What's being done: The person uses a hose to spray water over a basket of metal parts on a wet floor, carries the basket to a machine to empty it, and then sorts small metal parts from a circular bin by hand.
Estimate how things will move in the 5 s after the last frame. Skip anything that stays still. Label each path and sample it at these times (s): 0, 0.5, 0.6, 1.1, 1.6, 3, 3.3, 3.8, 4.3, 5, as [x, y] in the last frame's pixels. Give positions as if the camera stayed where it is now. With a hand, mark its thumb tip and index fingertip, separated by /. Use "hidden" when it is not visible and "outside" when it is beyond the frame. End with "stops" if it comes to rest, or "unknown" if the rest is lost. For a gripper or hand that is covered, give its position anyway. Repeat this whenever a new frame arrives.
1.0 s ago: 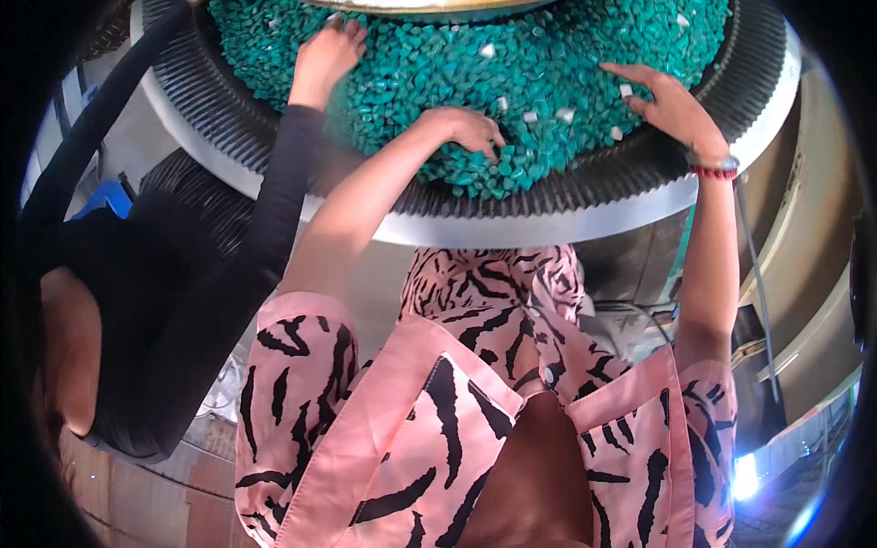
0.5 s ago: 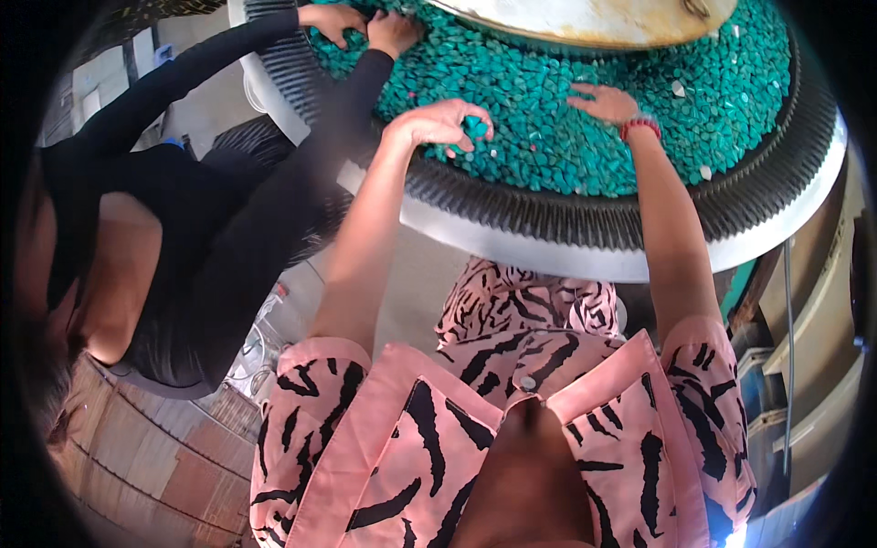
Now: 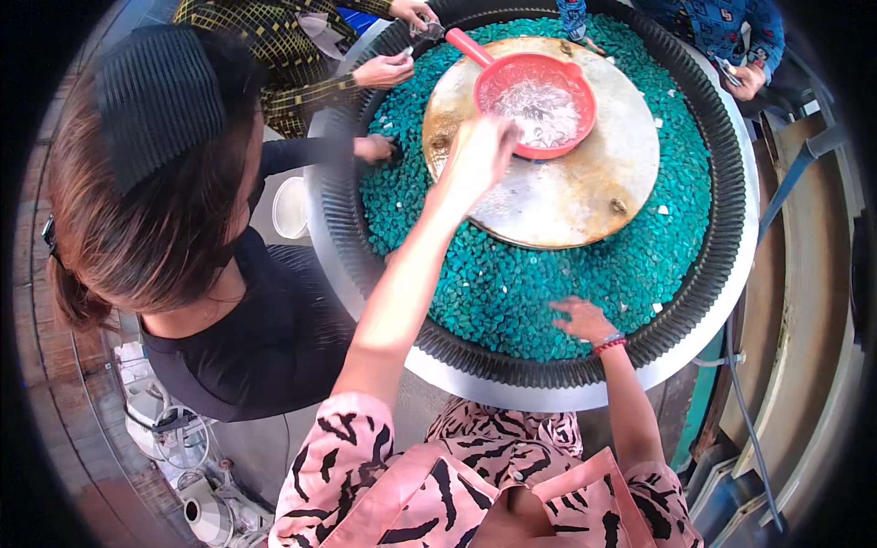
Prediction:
pile of green tumbling stones: [528, 295] [536, 302] [536, 302] [514, 301] [547, 319] [537, 314] [543, 318] [517, 329] [515, 301] [538, 324]
left hand: [508, 147]/[508, 141] [523, 107]/[520, 107] [520, 97]/[517, 96] [478, 296]/[483, 283] [540, 258]/[528, 262] [523, 265]/[519, 254] [528, 282]/[527, 275] [487, 328]/[482, 325] [438, 287]/[443, 279] [533, 274]/[531, 273]
right hand: [553, 328]/[549, 310] [594, 322]/[589, 305] [604, 315]/[599, 297] [534, 259]/[534, 251] [535, 272]/[543, 269] [535, 260]/[537, 261] [547, 275]/[550, 276] [543, 338]/[540, 334] [624, 303]/[612, 282] [543, 272]/[548, 271]

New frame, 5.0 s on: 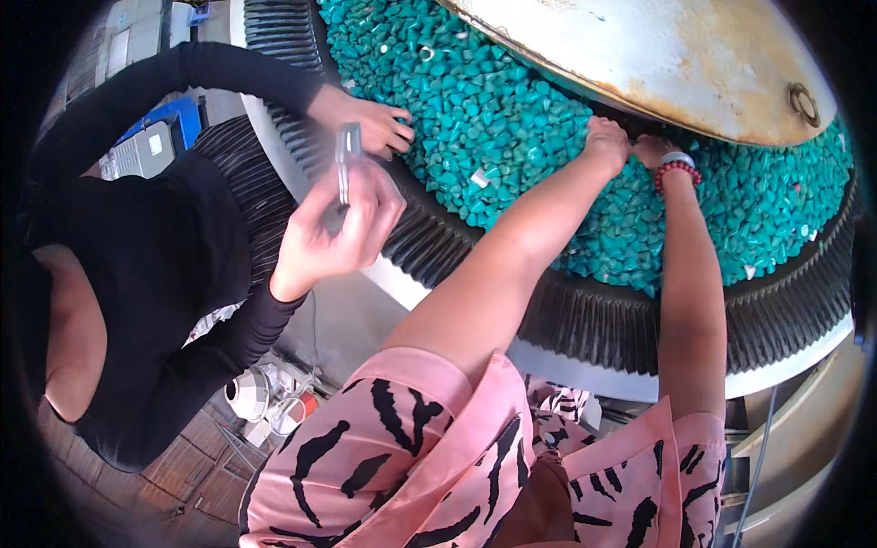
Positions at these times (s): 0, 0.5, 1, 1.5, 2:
pile of green tumbling stones: [614, 219] [585, 226] [599, 192] [627, 216] [613, 204]
left hand: [620, 149]/[616, 145] [556, 206]/[548, 191] [439, 168]/[444, 158] [620, 134]/[614, 124] [597, 147]/[588, 135]
right hand: [635, 150]/[640, 148] [615, 237]/[619, 231] [740, 314]/[737, 277] [634, 132]/[638, 128] [624, 160]/[630, 150]

